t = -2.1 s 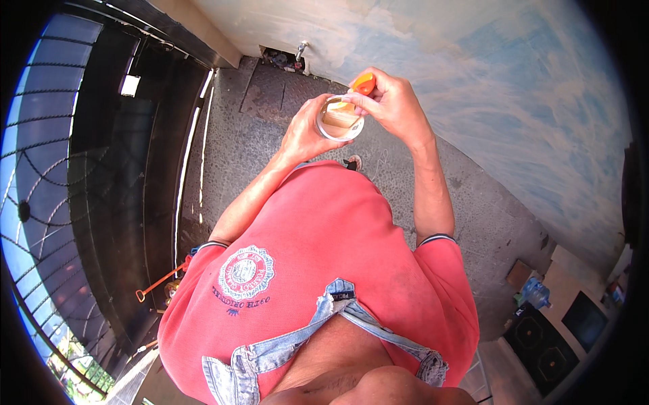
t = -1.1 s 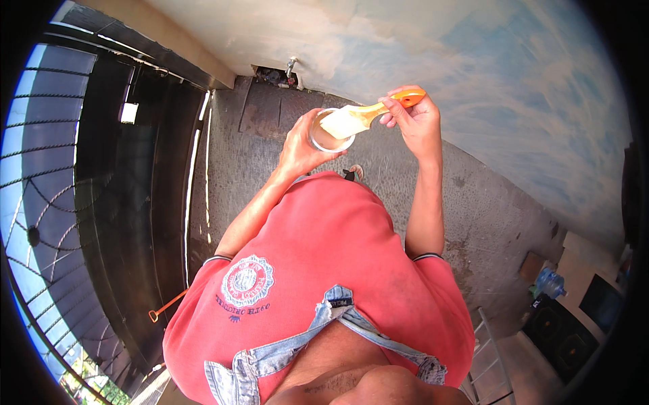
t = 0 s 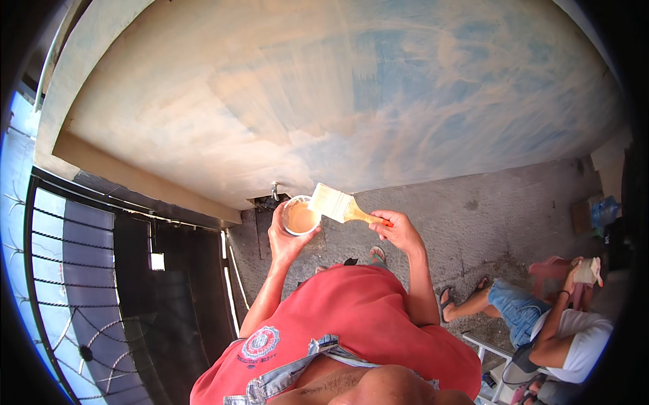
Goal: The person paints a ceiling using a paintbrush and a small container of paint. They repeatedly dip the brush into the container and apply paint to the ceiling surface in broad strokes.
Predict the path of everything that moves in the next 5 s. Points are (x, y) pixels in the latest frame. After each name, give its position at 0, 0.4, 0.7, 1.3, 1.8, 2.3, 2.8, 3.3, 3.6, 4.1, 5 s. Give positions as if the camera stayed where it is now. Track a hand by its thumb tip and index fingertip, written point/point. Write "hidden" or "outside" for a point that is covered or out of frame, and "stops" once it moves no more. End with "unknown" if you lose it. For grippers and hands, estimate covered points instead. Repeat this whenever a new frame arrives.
small white cup of beige paint: (300, 217) (295, 220) (294, 223) (284, 229) (283, 228) (278, 230) stops
paintbrush with orange-tipped handle: (351, 211) (345, 201) (333, 133) (337, 28) (312, 21) (269, 4) (304, 11) outside (276, 1) (298, 4) (323, 13)
left hand: (319, 229)/(289, 203) (314, 230)/(282, 206) (313, 234)/(282, 212) (303, 236)/(269, 219) (302, 234)/(268, 219) (295, 236)/(263, 221) stops
right hand: (371, 225)/(368, 219) (362, 220)/(357, 212) (351, 163)/(344, 153) (317, 16)/(310, 19) (297, 4)/(295, 9) (263, 33)/(261, 34) (292, 11)/(291, 23) (276, 16)/(277, 26) (273, 34)/(270, 33) (287, 7)/(290, 21) (312, 1)/(309, 6)

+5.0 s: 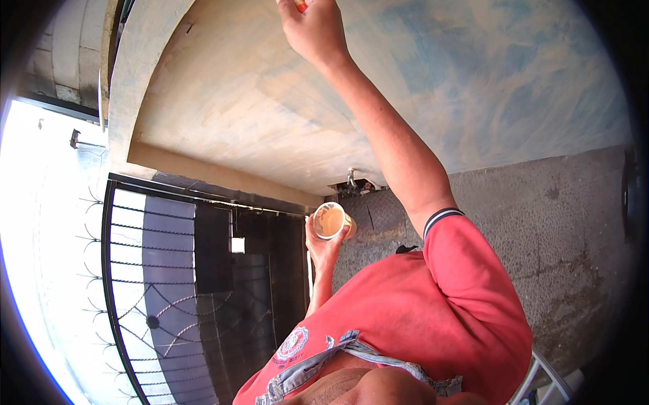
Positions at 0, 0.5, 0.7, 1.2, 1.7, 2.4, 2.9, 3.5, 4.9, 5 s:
paintbrush with orange-tipped handle: (300, 5) outside (301, 7) (271, 6) outside (379, 0) hidden hidden hidden hidden
left hand: (347, 227)/(317, 213) (348, 227)/(319, 213) (349, 227)/(320, 214) (349, 225)/(320, 213) (352, 225)/(324, 213) (353, 226)/(327, 211) (352, 226)/(326, 213) (347, 227)/(322, 211) (358, 231)/(330, 209) (358, 231)/(330, 208)
right hand: outside/(284, 4) outside (287, 4)/(284, 0) (281, 24)/(280, 35) outside/(301, 13) (388, 29)/(384, 12) (299, 0)/outside outside unknown

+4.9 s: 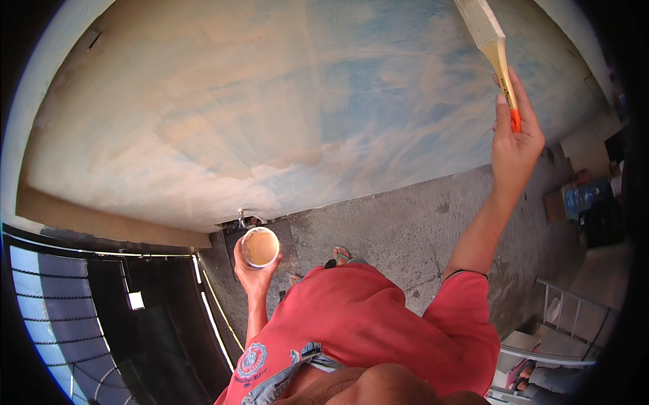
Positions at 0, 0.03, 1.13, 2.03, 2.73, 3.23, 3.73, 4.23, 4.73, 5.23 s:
paintbrush with orange-tipped handle: (494, 51) (493, 49) (422, 19) (370, 21) (358, 95) (352, 25) (353, 117) (348, 20) (344, 151) (375, 15)
right hand: (499, 97)/(509, 70) (499, 96)/(509, 68) (423, 54)/(431, 15) (378, 67)/(380, 26) (365, 126)/(368, 100) (355, 67)/(357, 38) (359, 147)/(362, 123) (348, 59)/(353, 30) (351, 176)/(352, 157) (373, 42)/(384, 11)

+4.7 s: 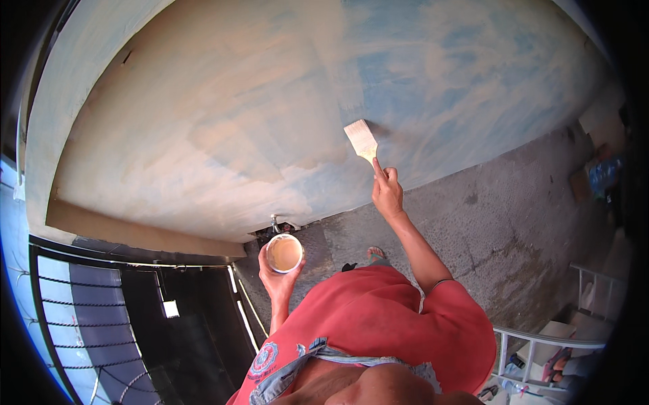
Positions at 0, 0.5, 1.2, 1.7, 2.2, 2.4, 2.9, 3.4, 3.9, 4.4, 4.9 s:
paintbrush with orange-tipped handle: (367, 152) (369, 9) (374, 130) (347, 47) (371, 146) (359, 89) (356, 149) (386, 198) (388, 205) (360, 210) (338, 201)
left hand: (304, 260)/(270, 244) (305, 261)/(271, 241) (303, 262)/(269, 243) (306, 262)/(271, 241) (303, 263)/(269, 245) (305, 263)/(271, 244) (305, 263)/(270, 244) (306, 263)/(271, 244) (306, 263)/(268, 244) (308, 262)/(266, 245) (302, 261)/(261, 255)
right hand: (376, 176)/(375, 156) (372, 37)/(375, 3) (380, 157)/(382, 135) (357, 87)/(355, 59) (377, 171)/(379, 152) (364, 125)/(366, 101) (361, 174)/(362, 154) (387, 219)/(390, 201) (388, 227)/(394, 212) (372, 231)/(371, 217) (358, 215)/(354, 205)

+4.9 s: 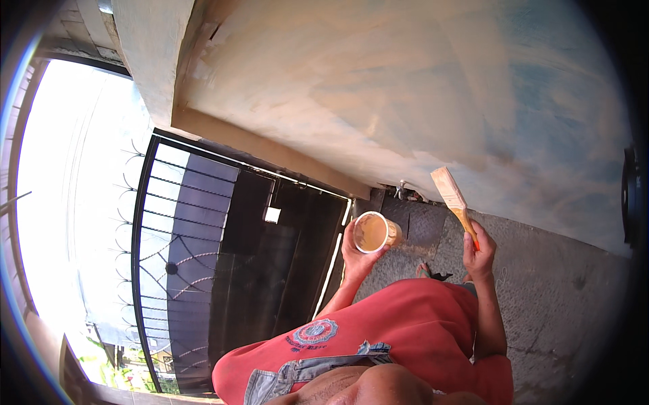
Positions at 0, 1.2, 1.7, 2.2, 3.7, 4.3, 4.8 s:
small white cup of beige paint: (373, 233) (373, 240) (371, 245) (372, 245) (382, 229) (392, 223) (395, 227)
paintbrush with orange-tipped handle: (457, 208) (445, 210) (436, 211) (436, 209) (445, 208) (437, 226) (391, 223)
left hand: (390, 246)/(359, 218) (391, 249)/(357, 230) (389, 253)/(355, 237) (391, 251)/(357, 236) (395, 240)/(374, 215) (402, 238)/(385, 208) (403, 244)/(389, 211)
right hand: (467, 234)/(470, 220) (459, 232)/(458, 220) (452, 230)/(452, 219) (452, 228)/(452, 218) (461, 228)/(460, 221) (467, 226)/(464, 217) (400, 215)/(402, 212)

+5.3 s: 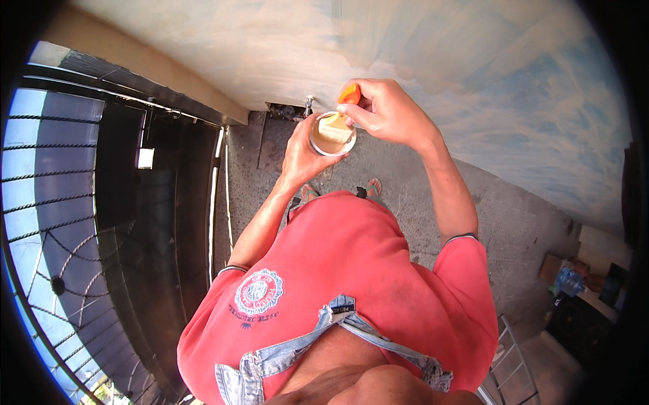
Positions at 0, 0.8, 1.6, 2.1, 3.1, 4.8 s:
small white cup of beige paint: (333, 135) (333, 134) (323, 134) (323, 128) (310, 127) (275, 150)
paintbrush with orange-tipped handle: (341, 114) (349, 114) (379, 121) (384, 129) (363, 129) outside
left hand: (345, 155)/(323, 114) (347, 155)/(324, 114) (342, 152)/(314, 110) (341, 151)/(313, 106) (336, 146)/(296, 106) (298, 162)/(259, 137)
right hand: (344, 107)/(348, 107) (356, 102)/(357, 101) (416, 115)/(408, 109) (420, 137)/(416, 131) (389, 155)/(382, 145) unknown

